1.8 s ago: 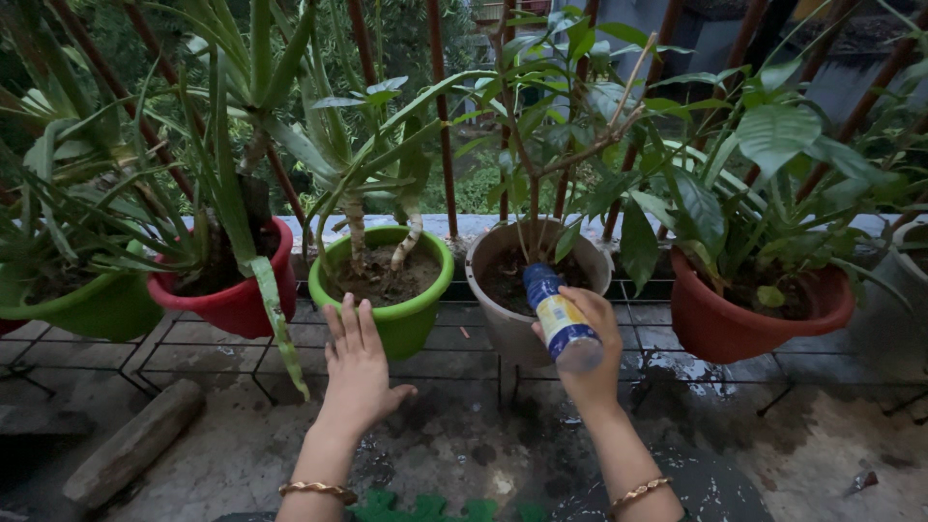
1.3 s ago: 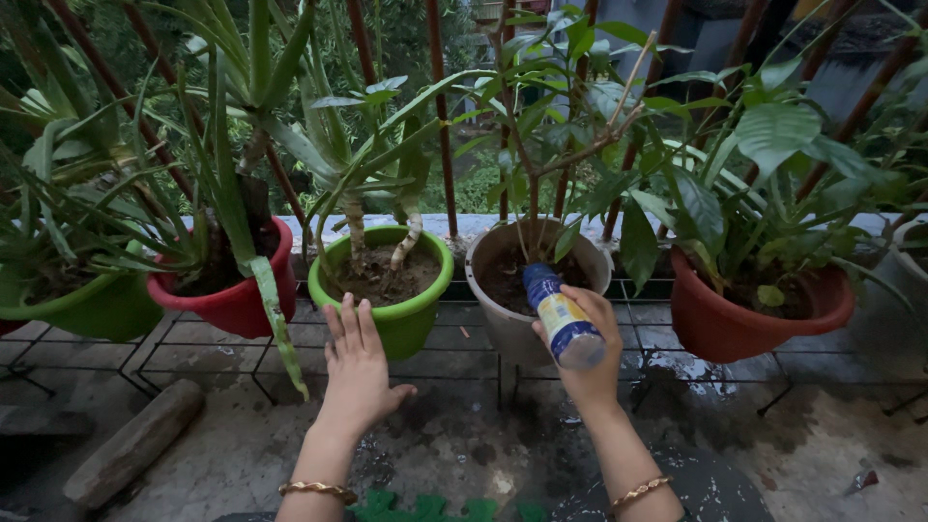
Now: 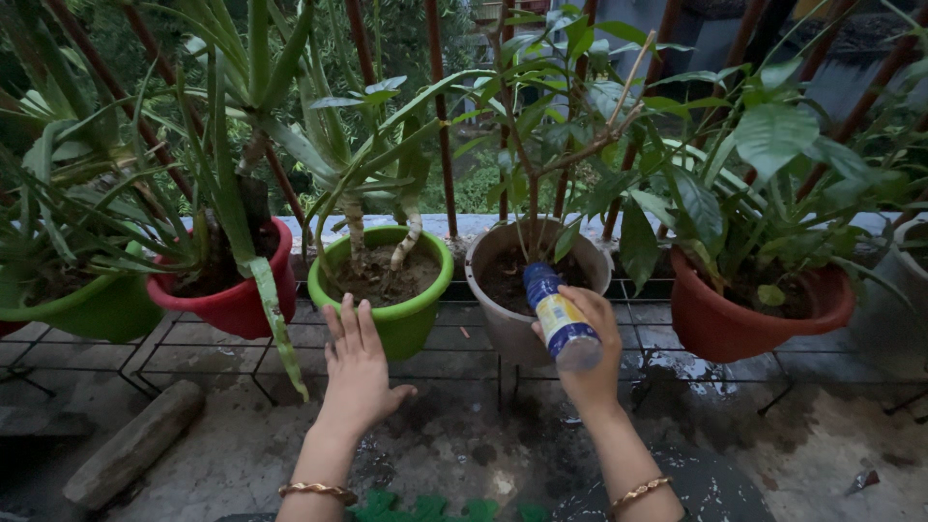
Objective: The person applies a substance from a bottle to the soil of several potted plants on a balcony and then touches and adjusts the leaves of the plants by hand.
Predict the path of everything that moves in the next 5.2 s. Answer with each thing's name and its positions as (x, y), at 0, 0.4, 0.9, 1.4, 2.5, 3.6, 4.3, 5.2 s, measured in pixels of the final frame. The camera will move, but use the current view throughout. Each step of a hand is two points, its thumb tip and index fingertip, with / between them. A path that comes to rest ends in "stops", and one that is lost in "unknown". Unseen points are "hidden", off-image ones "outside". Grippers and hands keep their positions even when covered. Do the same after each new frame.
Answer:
plastic bottle with blue cap and blue-yellow label: (560, 318) (559, 317) (561, 317) (561, 317) (555, 319) (555, 319) (614, 298) (600, 307)
right hand: (533, 326)/(559, 289) (532, 326)/(559, 290) (535, 325)/(562, 291) (535, 325)/(562, 292) (534, 331)/(556, 290) (540, 333)/(557, 286) (582, 305)/(614, 275) (569, 310)/(602, 289)

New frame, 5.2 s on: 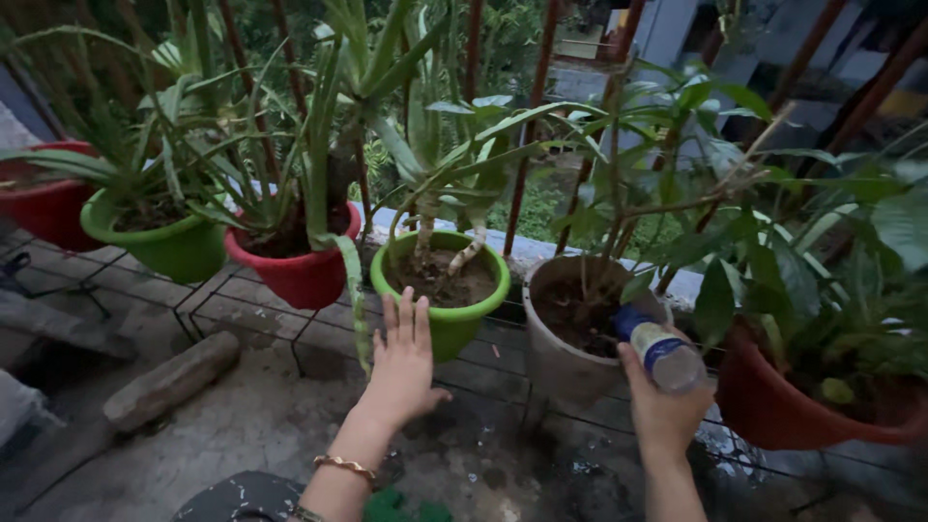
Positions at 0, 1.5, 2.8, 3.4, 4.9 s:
plastic bottle with blue cap and blue-yellow label: (657, 349) (641, 351) (641, 351) (642, 341) (626, 334)
left hand: (449, 397)/(419, 297) (448, 395)/(419, 297) (437, 408)/(421, 303) (432, 419)/(421, 304) (438, 384)/(424, 298)
right hand: (624, 346)/(661, 332) (612, 350)/(653, 334) (615, 353)/(652, 339) (616, 355)/(649, 334) (613, 351)/(634, 317)

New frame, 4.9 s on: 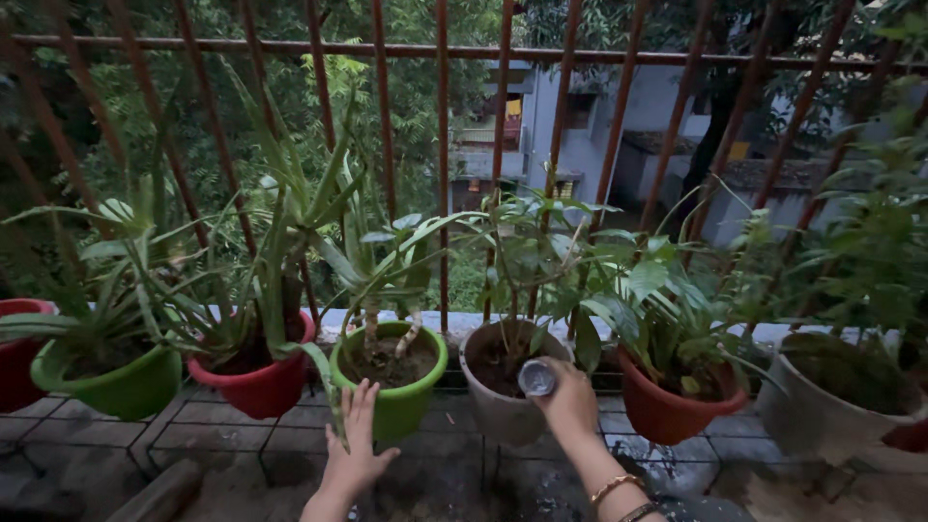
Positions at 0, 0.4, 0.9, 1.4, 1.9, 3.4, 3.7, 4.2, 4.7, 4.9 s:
plastic bottle with blue cap and blue-yellow label: (538, 377) (547, 380) (549, 391) stops

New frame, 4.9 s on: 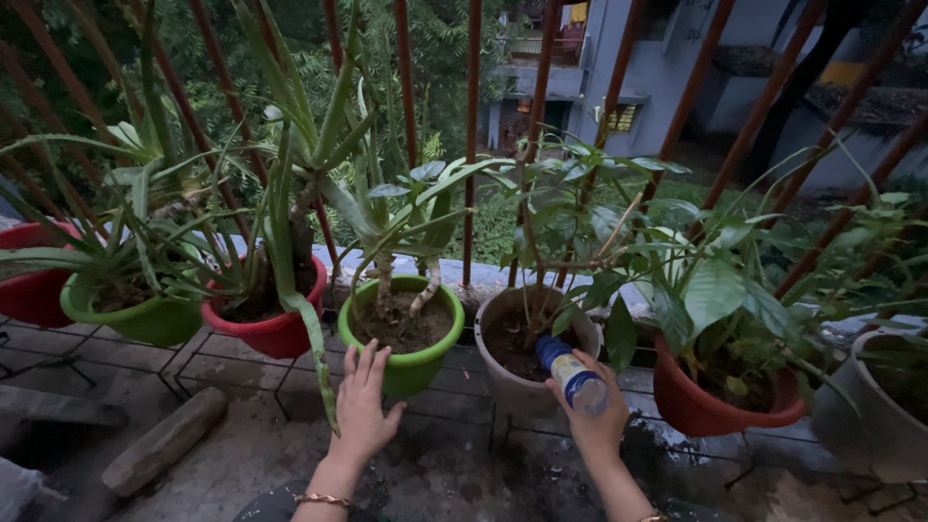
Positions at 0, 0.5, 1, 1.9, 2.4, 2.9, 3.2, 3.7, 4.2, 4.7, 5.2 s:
plastic bottle with blue cap and blue-yellow label: (571, 374) (572, 374) (572, 374) (572, 373) (570, 373) (569, 377) (569, 376) (572, 377) (585, 362) (592, 367) (584, 373)
right hand: (549, 381)/(576, 353) (550, 381)/(577, 353) (550, 381)/(577, 354) (549, 382)/(577, 355) (549, 380)/(575, 354) (550, 384)/(575, 353) (556, 384)/(573, 352) (556, 384)/(577, 355) (558, 371)/(580, 346) (568, 377)/(586, 354) (561, 382)/(585, 354)

